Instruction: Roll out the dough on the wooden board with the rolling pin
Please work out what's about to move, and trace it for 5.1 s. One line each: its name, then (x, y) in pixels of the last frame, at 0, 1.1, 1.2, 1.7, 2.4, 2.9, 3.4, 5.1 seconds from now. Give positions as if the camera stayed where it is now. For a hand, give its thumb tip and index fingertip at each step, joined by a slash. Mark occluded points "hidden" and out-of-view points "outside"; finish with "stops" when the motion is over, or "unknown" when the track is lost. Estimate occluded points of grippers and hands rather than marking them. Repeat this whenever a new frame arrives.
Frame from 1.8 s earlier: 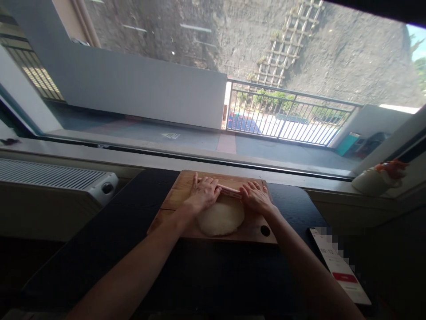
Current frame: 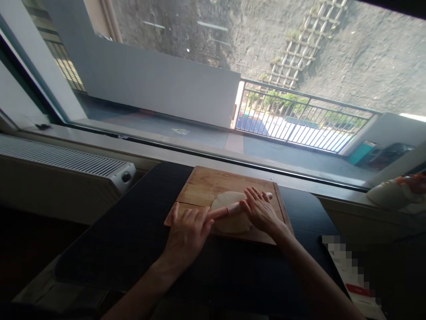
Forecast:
wooden rolling pin: (228, 211) (220, 205) (225, 212) (224, 196) (231, 194) (241, 207) (243, 205) (243, 198)
left hand: (211, 221)/(211, 209) (202, 221)/(203, 207) (204, 225)/(207, 211) (208, 206)/(206, 195) (216, 200)/(217, 189) (217, 198)/(225, 189) (231, 200)/(230, 191) (240, 191)/(237, 194)
right hand: (244, 202)/(245, 192) (229, 193)/(230, 187) (236, 207)/(238, 194) (233, 181)/(233, 178) (244, 183)/(243, 181) (251, 220)/(254, 205) (250, 217)/(255, 203) (260, 198)/(262, 192)

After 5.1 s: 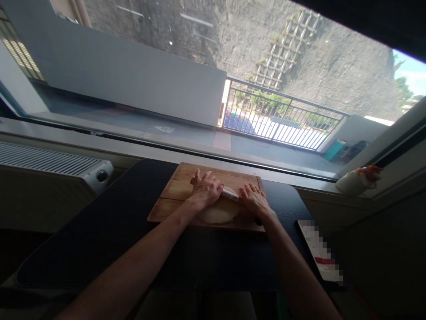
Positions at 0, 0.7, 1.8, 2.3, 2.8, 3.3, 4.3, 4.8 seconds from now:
wooden rolling pin: (227, 192) (216, 194) (214, 212) (206, 214) (202, 209) (219, 212) (226, 207) (215, 203)
left hand: (224, 185)/(221, 188) (205, 199)/(208, 188) (194, 230)/(202, 212) (191, 237)/(199, 214) (193, 234)/(194, 212) (210, 247)/(216, 221) (219, 265)/(228, 239) (174, 199)/(180, 193)
right hand: (243, 190)/(246, 186) (231, 172)/(232, 171) (233, 200)/(234, 190) (218, 186)/(219, 184) (196, 174)/(201, 174) (227, 187)/(228, 181) (200, 184)/(203, 172) (202, 192)/(199, 177)

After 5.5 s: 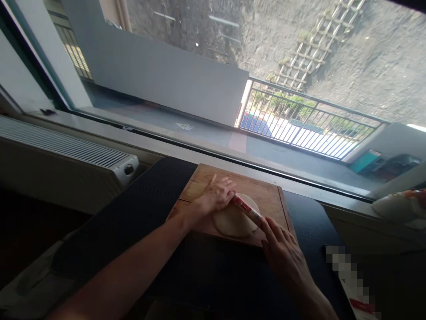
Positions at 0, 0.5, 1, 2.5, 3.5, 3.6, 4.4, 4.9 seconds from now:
wooden rolling pin: (248, 211) (252, 206) (243, 218) (244, 219) (239, 198) (241, 202) (229, 214) (220, 206)
left hand: (236, 195)/(238, 188) (251, 182)/(247, 178) (228, 203)/(227, 191) (223, 207)/(225, 194) (228, 190)/(225, 184) (226, 195)/(224, 188) (220, 239)/(226, 218) (214, 229)/(213, 211)
right hand: (266, 239)/(261, 217) (262, 224)/(262, 211) (261, 243)/(258, 222) (272, 243)/(265, 226) (262, 191)/(259, 197) (262, 199)/(258, 201) (238, 198)/(236, 188) (218, 187)/(216, 189)

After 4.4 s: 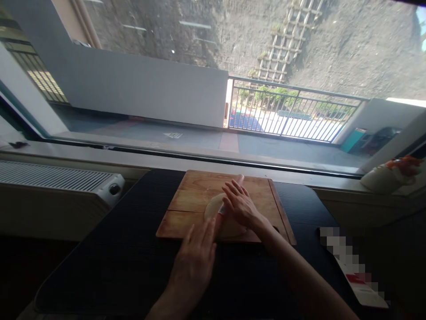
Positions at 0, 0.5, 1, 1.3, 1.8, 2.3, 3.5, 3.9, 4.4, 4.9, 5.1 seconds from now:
wooden rolling pin: (220, 216) (211, 209) (227, 212) (207, 206) (225, 207) (230, 215) (234, 207) (236, 211) (235, 217) (235, 203) (236, 215)
left hand: (213, 242)/(217, 220) (207, 233)/(204, 216) (216, 245)/(226, 223) (204, 221)/(202, 208) (210, 206)/(209, 197) (216, 222)/(216, 205) (222, 206)/(218, 191) (222, 215)/(217, 197) (221, 229)/(216, 207) (227, 198)/(221, 185) (223, 228)/(219, 205)
right hand: (228, 198)/(226, 188) (206, 191)/(206, 193) (235, 208)/(233, 193) (202, 187)/(204, 185) (236, 206)/(236, 195) (243, 229)/(243, 206) (250, 210)/(254, 195) (252, 221)/(255, 203) (254, 241)/(257, 216) (249, 203)/(254, 191) (254, 237)/(257, 213)

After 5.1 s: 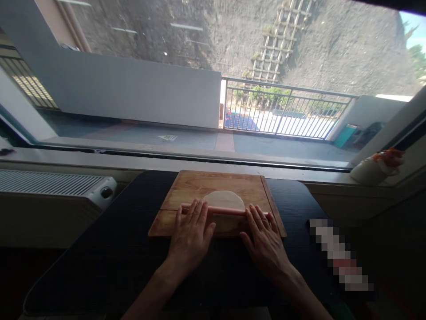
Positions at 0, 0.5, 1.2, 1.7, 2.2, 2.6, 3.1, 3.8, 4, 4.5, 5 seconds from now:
wooden rolling pin: (226, 212) (231, 197) (236, 199) (235, 199) (233, 198) (231, 203) (227, 209) (234, 215) (245, 215) (237, 214) (215, 219)
left hand: (213, 224)/(209, 203) (224, 185)/(219, 177) (237, 188)/(235, 182) (238, 190)/(236, 190) (239, 192)/(236, 191) (232, 201)/(232, 191) (228, 198)/(229, 194) (236, 198)/(235, 192) (250, 197)/(247, 195) (254, 211)/(253, 199) (226, 217)/(228, 202)
right hand: (244, 231)/(246, 208) (244, 204)/(246, 192) (245, 217)/(250, 201) (249, 208)/(258, 195) (251, 202)/(257, 193) (244, 214)/(247, 201) (237, 240)/(235, 217) (251, 267)/(236, 244) (276, 272)/(270, 246) (280, 237)/(279, 219) (267, 230)/(269, 214)

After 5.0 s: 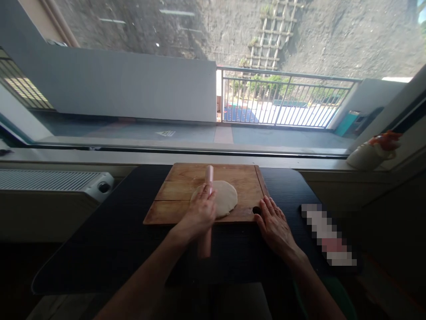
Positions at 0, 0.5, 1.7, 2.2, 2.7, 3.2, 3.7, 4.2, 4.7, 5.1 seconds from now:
wooden rolling pin: (207, 207) (197, 207) (189, 207) (194, 204) (197, 209) (196, 211) (190, 215) (191, 216) (193, 211) (195, 212)
left hand: (217, 205)/(220, 191) (205, 204)/(207, 190) (195, 210)/(194, 190) (201, 207)/(209, 190) (205, 204)/(208, 187) (203, 220)/(211, 200) (210, 213)/(217, 195) (210, 211)/(217, 193) (209, 205)/(211, 188) (211, 204)/(215, 186)
right hand: (258, 216)/(261, 201) (252, 219)/(254, 200) (234, 223)/(236, 200) (239, 232)/(230, 215) (239, 232)/(227, 216) (234, 231)/(227, 209) stops

